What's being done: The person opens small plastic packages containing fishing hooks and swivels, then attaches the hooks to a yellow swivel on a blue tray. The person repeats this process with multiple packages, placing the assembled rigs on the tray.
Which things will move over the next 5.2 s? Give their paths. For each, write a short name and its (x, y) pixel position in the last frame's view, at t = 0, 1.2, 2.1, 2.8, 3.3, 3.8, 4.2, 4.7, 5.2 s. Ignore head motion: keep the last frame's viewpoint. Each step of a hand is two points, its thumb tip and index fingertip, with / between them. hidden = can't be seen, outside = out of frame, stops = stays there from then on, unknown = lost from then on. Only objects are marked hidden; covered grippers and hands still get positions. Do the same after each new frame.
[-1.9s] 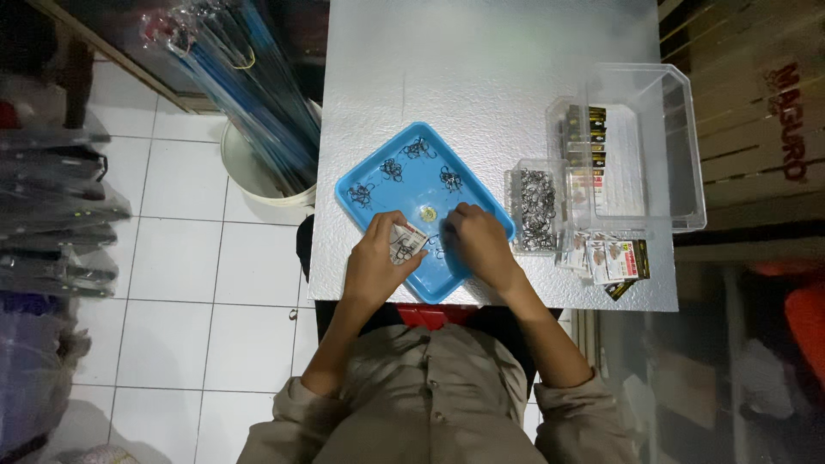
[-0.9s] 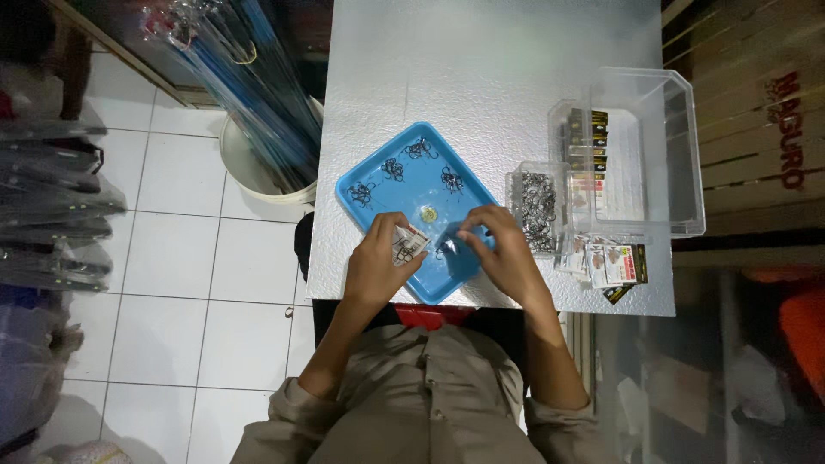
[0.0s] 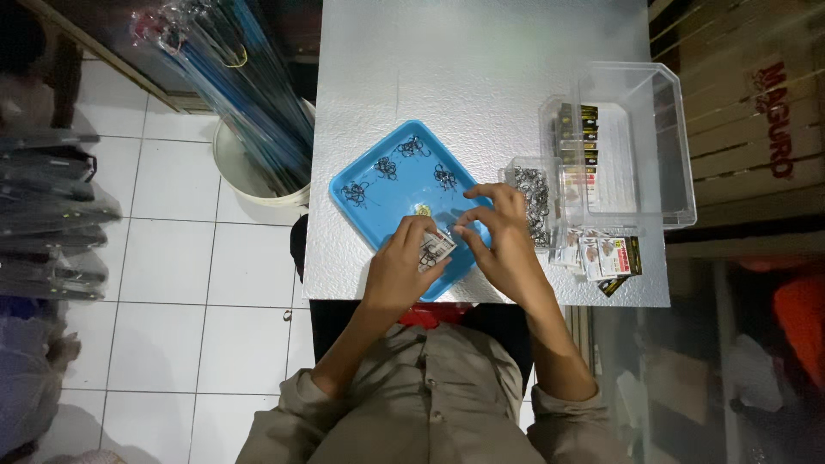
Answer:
small plastic hook packet with printed card: (434, 249) (438, 247) (410, 238) (407, 240) (406, 241) (406, 241) (427, 245) (435, 243) (437, 240)
left hand: (444, 260)/(435, 234) (444, 254)/(441, 226) (428, 245)/(409, 214) (423, 249)/(402, 220) (424, 250)/(402, 221) (424, 250)/(402, 220) (439, 253)/(425, 223) (445, 252)/(433, 223) (446, 249)/(438, 219)

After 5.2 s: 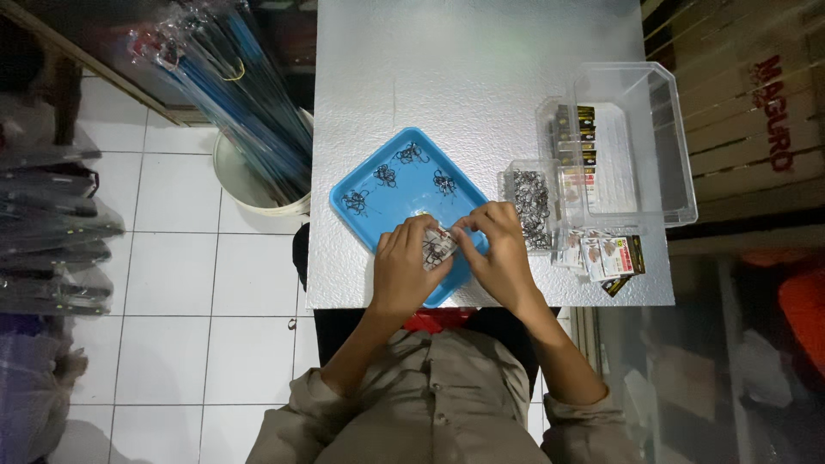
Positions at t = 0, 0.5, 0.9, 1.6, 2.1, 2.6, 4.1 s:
small plastic hook packet with printed card: (437, 246) (436, 246) (394, 235) (395, 241) (412, 245) (430, 246) (444, 251)
left hand: (446, 255)/(437, 226) (444, 253)/(437, 225) (424, 247)/(392, 219) (421, 247)/(389, 221) (435, 253)/(409, 225) (442, 256)/(427, 230) (457, 261)/(446, 230)

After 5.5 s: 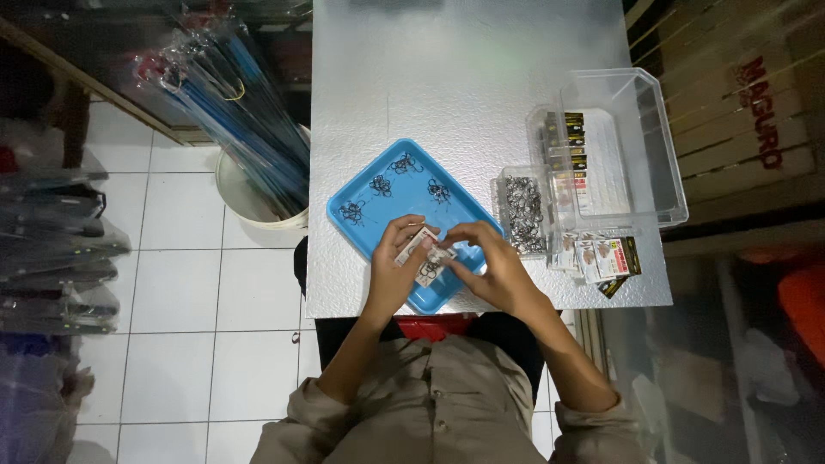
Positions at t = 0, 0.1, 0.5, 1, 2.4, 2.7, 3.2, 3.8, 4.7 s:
small plastic hook packet with printed card: (425, 255) (426, 256) (423, 260) (403, 253) (432, 262) (432, 263) (433, 263) (438, 266) (441, 273)
black fishing hook: hidden hidden hidden hidden (451, 243) (455, 239) (457, 242) (453, 246) (444, 259)
left hand: (427, 240)/(421, 217) (433, 247)/(426, 219) (427, 261)/(423, 231) (406, 260)/(393, 222) (437, 272)/(434, 237) (439, 271)/(438, 237) (438, 272)/(439, 241) (444, 277)/(437, 262) (446, 283)/(438, 263)
right hand: (447, 262)/(447, 235) (450, 258)/(448, 230) (452, 247)/(451, 235) (452, 257)/(449, 252) (460, 246)/(459, 245) (463, 242)/(463, 242) (466, 243)/(464, 242) (465, 249)/(463, 249) (453, 258)/(457, 269)

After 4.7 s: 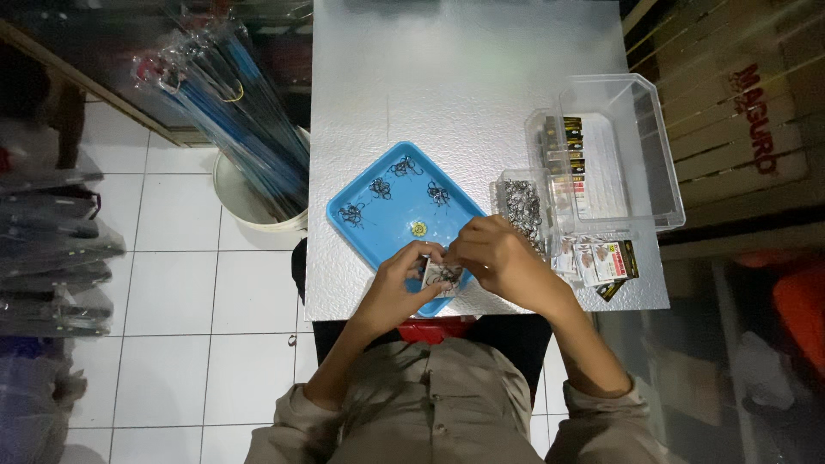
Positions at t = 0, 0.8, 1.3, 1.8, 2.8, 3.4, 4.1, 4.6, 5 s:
small plastic hook packet with printed card: (441, 275) (394, 249) (387, 251) (394, 254) (437, 267) (437, 268) (434, 268) (437, 271) (383, 254)
left hand: (446, 284)/(438, 264) (400, 258)/(389, 230) (394, 256)/(384, 234) (399, 255)/(391, 238) (435, 257)/(441, 255) (435, 255)/(442, 249) (435, 257)/(434, 239) (439, 261)/(432, 233) (381, 242)/(369, 222)
right hand: (454, 259)/(457, 270) (465, 260)/(458, 251) (449, 271)/(444, 267) (464, 263)/(449, 255) (446, 246)/(448, 246) (449, 252)/(444, 252) (463, 255)/(459, 257) (455, 253)/(443, 244) (451, 242)/(436, 225)

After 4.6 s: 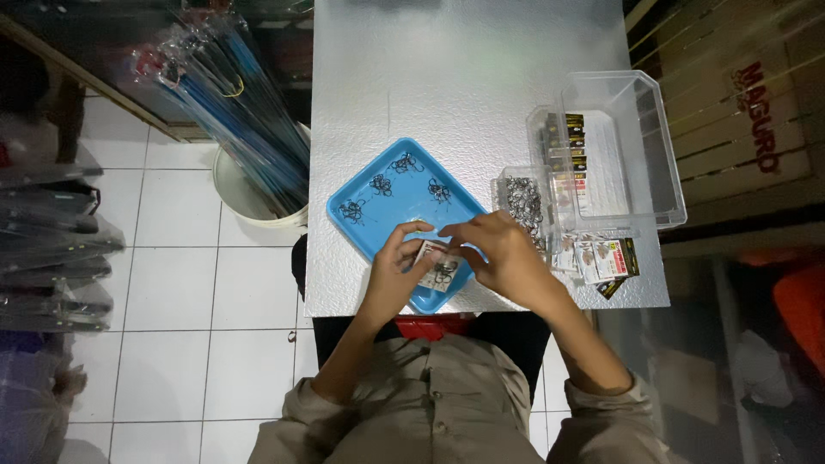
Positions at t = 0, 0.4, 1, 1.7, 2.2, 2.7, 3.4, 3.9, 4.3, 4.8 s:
small plastic hook packet with printed card: (437, 267) (383, 249) (397, 250) (527, 268) (619, 311) (641, 314) (638, 316) (641, 324) (637, 321) (549, 253)
black fishing hook: hidden (428, 256) (493, 263) (581, 272) (654, 294) (672, 299) (678, 304) hidden hidden hidden
left hand: (439, 257)/(432, 229) (381, 237)/(369, 217) (394, 239)/(385, 219) (524, 258)/(529, 247) (627, 300)/(632, 295) (654, 299)/(659, 298) (642, 299)/(645, 296) (652, 311)/(655, 308) (646, 305)/(652, 302) (547, 241)/(550, 237)
right hand: (456, 249)/(443, 239) (452, 237)/(436, 221) (438, 250)/(433, 249) (579, 273)/(583, 269) (652, 295)/(653, 291) (663, 305)/(669, 300) (669, 311)/(671, 304) (652, 327)/(663, 320) (652, 317)/(659, 314) (598, 269)/(600, 257)

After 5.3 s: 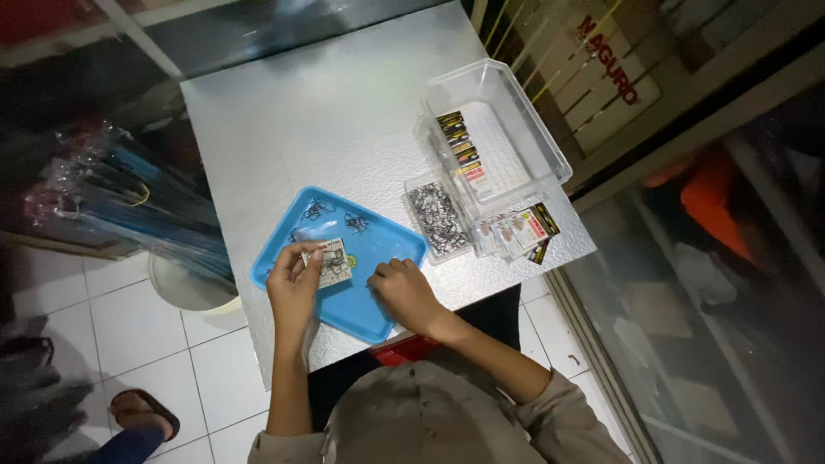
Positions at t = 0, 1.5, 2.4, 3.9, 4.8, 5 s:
small plastic hook packet with printed card: (329, 263) (502, 269) (524, 273) (537, 276) (547, 273) (548, 274)
black fishing hook: hidden (524, 248) (533, 258) (547, 259) hidden hidden
left hand: (319, 251)/(318, 246) (500, 261)/(503, 257) (527, 266)/(525, 257) (536, 268)/(538, 256) (548, 276)/(552, 243) (549, 279)/(553, 231)
right hand: (375, 288)/(374, 288) (527, 253)/(531, 237) (534, 261)/(549, 244) (551, 264)/(546, 256) (555, 254)/(558, 250) (555, 255)/(563, 251)

